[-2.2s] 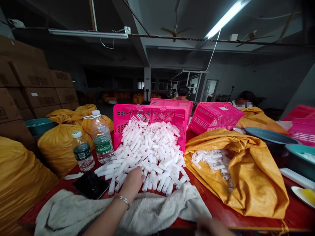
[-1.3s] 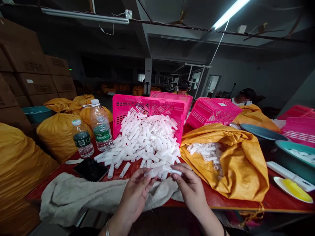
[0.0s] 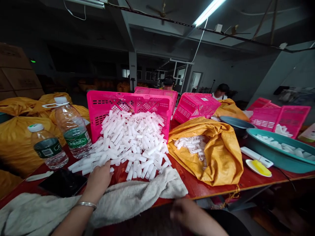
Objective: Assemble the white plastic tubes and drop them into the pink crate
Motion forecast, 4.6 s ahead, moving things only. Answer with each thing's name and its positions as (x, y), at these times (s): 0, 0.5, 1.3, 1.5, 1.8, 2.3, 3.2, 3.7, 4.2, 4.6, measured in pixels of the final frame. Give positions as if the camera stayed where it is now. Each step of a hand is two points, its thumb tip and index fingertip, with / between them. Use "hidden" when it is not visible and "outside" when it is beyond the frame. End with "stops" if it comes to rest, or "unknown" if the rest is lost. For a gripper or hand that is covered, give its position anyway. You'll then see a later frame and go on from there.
white plastic tube: hidden (120, 176) (143, 184) (147, 189) (157, 189) (165, 209) hidden hidden hidden hidden
white plastic tube: hidden hidden hidden hidden hidden hidden (135, 180) (151, 194) (155, 196) (154, 197)
left hand: (111, 168)/(110, 161) (121, 179)/(119, 172) (143, 190)/(141, 178) (147, 193)/(147, 181) (147, 199)/(155, 189) (139, 201)/(141, 182) (132, 188)/(128, 180) (144, 204)/(148, 195) (146, 196)/(148, 208) (149, 208)/(151, 196)

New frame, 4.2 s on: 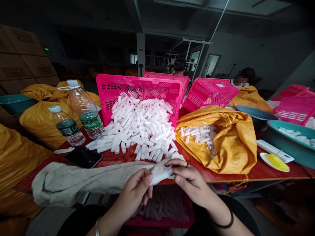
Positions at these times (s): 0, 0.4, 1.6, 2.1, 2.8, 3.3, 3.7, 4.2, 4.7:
white plastic tube: hidden hidden hidden (132, 147) (159, 168) (162, 179) (175, 195) hidden hidden
white plastic tube: hidden hidden hidden hidden hidden hidden hidden (137, 153) (150, 162)
left hand: (152, 174)/(153, 184) (154, 184)/(156, 174) (137, 141)/(142, 140) (135, 147)/(131, 139) (152, 173)/(158, 165) (159, 176)/(164, 185) (132, 158)/(141, 156) (137, 152)/(132, 143) (148, 164)/(145, 158)
right hand: (174, 178)/(167, 180) (174, 170)/(172, 180) unknown

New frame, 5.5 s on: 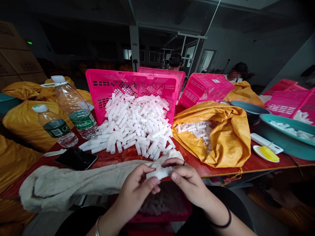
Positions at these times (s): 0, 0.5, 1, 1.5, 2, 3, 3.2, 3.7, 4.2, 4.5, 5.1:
white plastic tube: hidden hidden (143, 149) (149, 157) (158, 164) hidden hidden hidden hidden hidden hidden
white plastic tube: hidden hidden hidden hidden hidden hidden hidden (116, 149) (150, 164) (154, 162) (159, 167)
left hand: (156, 177)/(157, 176) (144, 150)/(141, 145) (144, 151)/(144, 144) (148, 160)/(148, 151) (151, 171)/(164, 163) (113, 142)/(108, 135) (113, 144)/(109, 137) (118, 148)/(118, 145) (153, 167)/(157, 160) (151, 171)/(155, 157) (155, 168)/(158, 171)
right hand: (171, 175)/(167, 182) (176, 208)/(173, 197) (190, 130)/(191, 128) (174, 159)/(169, 155) (173, 156)/(176, 159) (172, 208)/(168, 206) (187, 145)/(184, 146) (186, 132)/(186, 129) (169, 166)/(161, 160) (168, 161)/(168, 157) (170, 165)/(165, 171)

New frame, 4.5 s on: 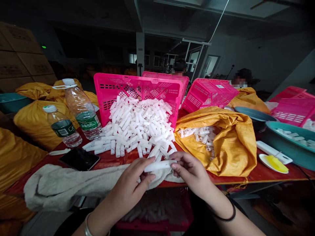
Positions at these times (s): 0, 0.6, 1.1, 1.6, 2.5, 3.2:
white plastic tube: (157, 167) (161, 171) hidden hidden hidden hidden
white plastic tube: hidden hidden hidden (144, 157) (159, 172) (160, 178)
left hand: (152, 176)/(158, 161) (157, 172)/(159, 176) (134, 151)/(142, 150) (145, 160)/(145, 153) (155, 178)/(160, 167) (155, 177)/(160, 173)
right hand: (171, 166)/(171, 162) (172, 170)/(167, 176) (183, 204)/(182, 198) (199, 137)/(199, 136) (175, 173)/(174, 165) (175, 169)/(164, 178)

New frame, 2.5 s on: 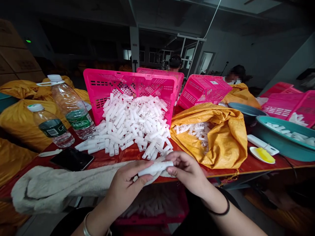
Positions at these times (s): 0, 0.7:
right hand: (168, 169)/(168, 162) (168, 166)/(158, 174)

